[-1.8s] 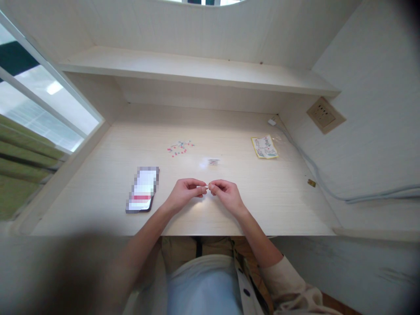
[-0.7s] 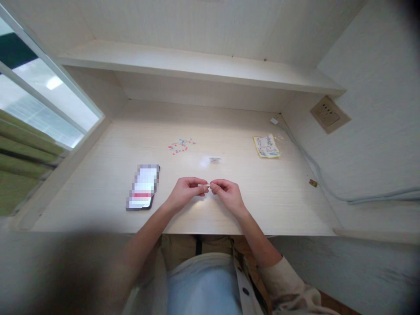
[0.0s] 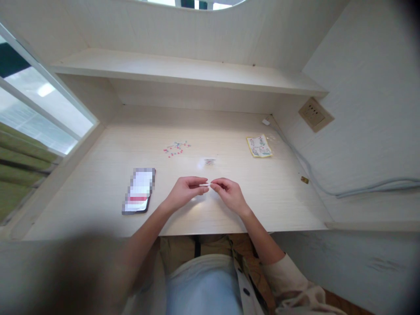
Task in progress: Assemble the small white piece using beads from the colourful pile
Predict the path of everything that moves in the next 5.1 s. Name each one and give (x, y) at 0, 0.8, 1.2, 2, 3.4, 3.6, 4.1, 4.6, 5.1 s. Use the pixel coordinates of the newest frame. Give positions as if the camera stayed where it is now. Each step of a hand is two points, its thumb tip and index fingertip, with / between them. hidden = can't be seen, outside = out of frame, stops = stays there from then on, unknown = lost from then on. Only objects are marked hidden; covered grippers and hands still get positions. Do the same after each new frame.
thin white stick: (205, 185) (209, 157) stops
left hand: (208, 188)/(208, 181) (208, 158)/(208, 156) (209, 159)/(209, 156) (208, 160)/(208, 156) (208, 160)/(211, 158) (208, 160)/(211, 158) (208, 160)/(211, 158) (207, 162)/(209, 152) (207, 161)/(211, 159)
right hand: (213, 185)/(211, 184) (216, 157)/(213, 157) (215, 157)/(212, 158) (215, 158)/(213, 158) stops

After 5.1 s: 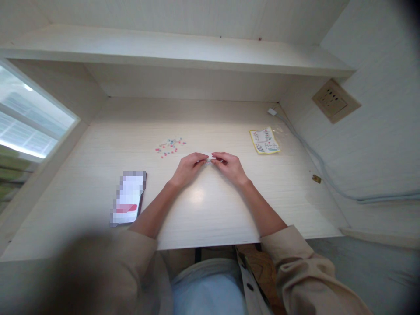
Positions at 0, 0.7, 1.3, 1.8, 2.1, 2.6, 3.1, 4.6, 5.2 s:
thin white stick: (209, 158) (210, 158) (210, 159) (209, 173) (206, 181) (204, 187) (203, 190) hidden hidden
left hand: (205, 162)/(209, 159) (206, 162)/(210, 157) (207, 164)/(210, 160) (208, 180)/(208, 174) (204, 188)/(202, 181) (202, 193)/(201, 185) (201, 196)/(201, 190) (176, 153)/(179, 153) (171, 161)/(165, 144)
right hand: (214, 161)/(211, 155) (214, 161)/(212, 157) (212, 163)/(211, 159) (210, 181)/(208, 176) (207, 191)/(205, 182) (206, 195)/(204, 192) (204, 198)/(202, 195) (220, 186)/(217, 181) (233, 175)/(232, 165)

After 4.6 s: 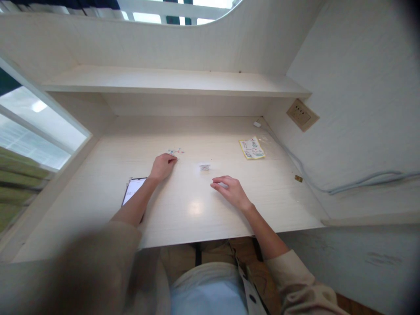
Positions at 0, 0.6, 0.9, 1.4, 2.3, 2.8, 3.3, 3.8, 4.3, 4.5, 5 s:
left hand: (176, 161)/(179, 161) (172, 166)/(167, 152) (166, 171)/(160, 156) (172, 176)/(167, 160) (189, 179)/(185, 162) (198, 171)/(196, 161) (201, 168)/(201, 166) stops
right hand: (214, 186)/(212, 182) (225, 176)/(224, 169) (239, 168)/(238, 162) (237, 171)/(236, 164) (223, 173)/(223, 166) (214, 169)/(214, 163) (210, 168)/(208, 165) (209, 168)/(208, 165) (209, 168)/(207, 165) (209, 168)/(207, 165) (209, 166)/(208, 162)

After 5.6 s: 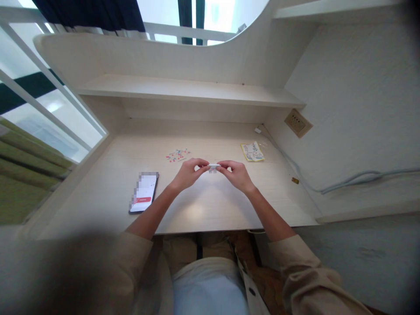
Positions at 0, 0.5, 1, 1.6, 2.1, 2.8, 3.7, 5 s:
small white plastic piece: (213, 166) (213, 193) (226, 199) (253, 198) (252, 199) (252, 200) hidden (252, 201)
left hand: (209, 167)/(209, 166) (208, 195)/(209, 194) (223, 202)/(223, 201) (250, 200)/(250, 200) (247, 201)/(248, 200) (249, 206)/(249, 196) (211, 186)/(213, 175) (205, 178)/(205, 168)
right hand: (218, 168)/(217, 165) (218, 195)/(217, 192) (231, 201)/(229, 198) (258, 200)/(254, 198) (255, 202)/(252, 201) (255, 207)/(253, 197) (246, 194)/(242, 184) (233, 179)/(232, 173)

